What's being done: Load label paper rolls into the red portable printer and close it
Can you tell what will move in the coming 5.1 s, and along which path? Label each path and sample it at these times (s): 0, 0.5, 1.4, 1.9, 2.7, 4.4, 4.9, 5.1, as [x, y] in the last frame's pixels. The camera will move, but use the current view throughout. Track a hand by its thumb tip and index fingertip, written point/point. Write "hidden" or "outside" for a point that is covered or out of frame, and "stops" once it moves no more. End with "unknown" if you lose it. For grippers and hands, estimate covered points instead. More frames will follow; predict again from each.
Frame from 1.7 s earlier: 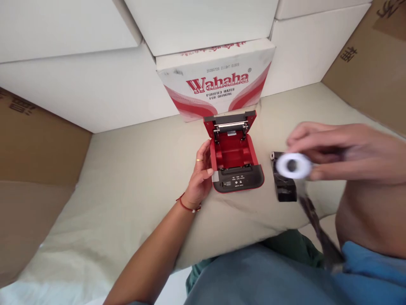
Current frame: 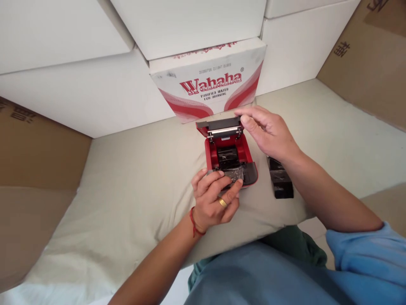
thicker black label paper roll: [228, 159] [229, 171] [232, 177] [231, 178] [227, 164] [247, 192] stops
thinner black label paper roll: [280, 175] [280, 175] [280, 175] [280, 175] [280, 175] [269, 170] [227, 157] [227, 158]
left hand: [234, 194]/[247, 185] [233, 193]/[250, 188] [212, 178]/[195, 142] [211, 173]/[195, 140] [209, 173]/[200, 142] [206, 165]/[205, 144] stops
right hand: [239, 117]/[229, 117] [241, 151]/[229, 150] [241, 176]/[230, 167] [243, 195]/[238, 188] [227, 150]/[228, 156] [271, 173]/[260, 160] [232, 151]/[223, 148] [228, 154]/[219, 151]

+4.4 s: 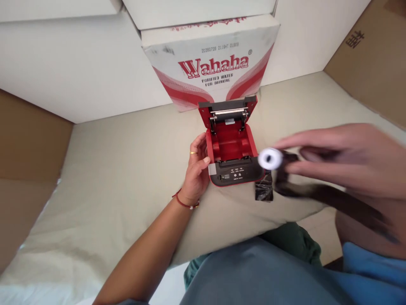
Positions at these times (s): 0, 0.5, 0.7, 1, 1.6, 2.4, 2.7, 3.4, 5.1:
thinner black label paper roll: [279, 165] [229, 150] [229, 151] [228, 152] [230, 151] [239, 170] [235, 173] [236, 172] hidden
left hand: [208, 158]/[206, 135] [209, 157]/[206, 134] [208, 156]/[207, 134] [206, 157]/[207, 134] [236, 187]/[245, 177] [234, 186]/[247, 181] [215, 185]/[212, 152] [211, 166]/[196, 134] [216, 170]/[206, 129]
right hand: [286, 169]/[270, 154] [235, 144]/[225, 140] [232, 147]/[222, 143] [249, 184]/[236, 178] [266, 133]/[254, 124] [247, 172]/[246, 153] [246, 169]/[245, 153] [250, 178]/[240, 170] unknown

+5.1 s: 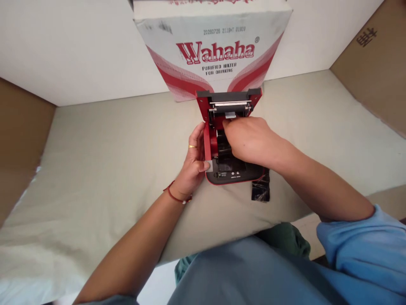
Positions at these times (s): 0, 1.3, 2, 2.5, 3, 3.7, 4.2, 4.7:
red and black portable printer: [232, 144] [232, 144] [229, 142] [228, 139] [227, 139] [226, 135] [230, 147] [231, 147]
thicker black label paper roll: [261, 186] [264, 172] [305, 163] [225, 146] [227, 147] [230, 148] [229, 151] [234, 162]
left hand: [213, 167]/[205, 122] [210, 166]/[204, 124] [211, 166]/[206, 124] [215, 165]/[210, 125] [213, 165]/[208, 125] [226, 188]/[240, 179] [225, 185]/[242, 180] [206, 178]/[217, 154]

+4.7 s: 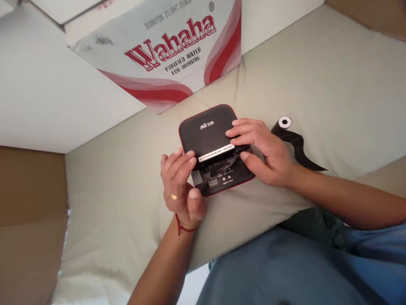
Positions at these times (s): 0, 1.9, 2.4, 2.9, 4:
thicker black label paper roll: [222, 166] [217, 151] [252, 164] [290, 178] [264, 200]
thinner black label paper roll: [287, 131] [287, 131] [287, 131] [287, 131] [266, 153]
left hand: [197, 192]/[198, 164] [202, 175]/[183, 133] [198, 176]/[184, 134] unknown
right hand: [241, 157]/[230, 151] [223, 140]/[229, 152] unknown

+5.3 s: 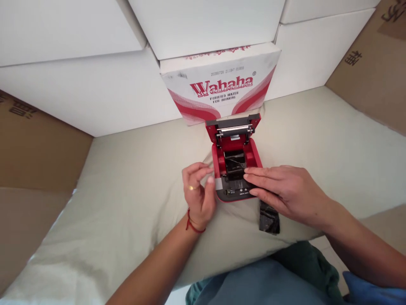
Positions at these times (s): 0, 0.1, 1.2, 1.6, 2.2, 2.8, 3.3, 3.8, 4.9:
thicker black label paper roll: [269, 218] [269, 218] [269, 218] [269, 218] [269, 218] [269, 218] [269, 218] [269, 218] [306, 169]
thinner black label paper roll: [235, 164] [237, 164] [246, 185] [246, 181] [247, 190] [242, 190] [236, 167] [240, 167] [309, 178]
left hand: [210, 178]/[216, 172] [227, 196]/[235, 181] [239, 209]/[250, 202] [203, 184]/[215, 165] [218, 180]/[209, 160] [222, 182]/[202, 143] [222, 183]/[211, 145] stops
right hand: [254, 187]/[243, 182] [258, 195]/[249, 189] [263, 167]/[248, 167] [263, 167]/[248, 169] [256, 204]/[245, 188] [261, 216]/[251, 202] [241, 156]/[239, 158] [243, 162]/[240, 154] [291, 176]/[276, 161]

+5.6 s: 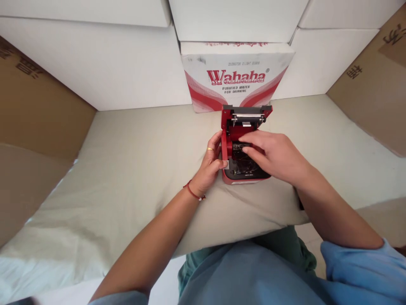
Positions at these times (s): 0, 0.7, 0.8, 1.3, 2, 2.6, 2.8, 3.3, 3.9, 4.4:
thicker black label paper roll: [241, 153] [243, 153] [243, 154] [244, 158] [245, 157] [245, 171] [243, 166] [238, 156] [265, 155] [273, 184]
thinner black label paper roll: [300, 202] [300, 202] [300, 202] [300, 202] [300, 202] [300, 202] [300, 202] [300, 202] [300, 202] [300, 176]
left hand: [228, 165]/[223, 132] [241, 181]/[254, 171] [242, 180]/[255, 173] [243, 184]/[257, 181] [216, 162]/[230, 158] [223, 160]/[212, 126] [229, 164]/[215, 128] [228, 164]/[221, 132] stops
right hand: [245, 148]/[236, 144] [261, 181]/[249, 165] [277, 146]/[265, 135] [269, 126]/[253, 128] [264, 158]/[251, 154] [261, 193]/[250, 178] [261, 192]/[249, 181] [244, 142]/[244, 150] [271, 150]/[261, 145] [300, 164]/[290, 159]

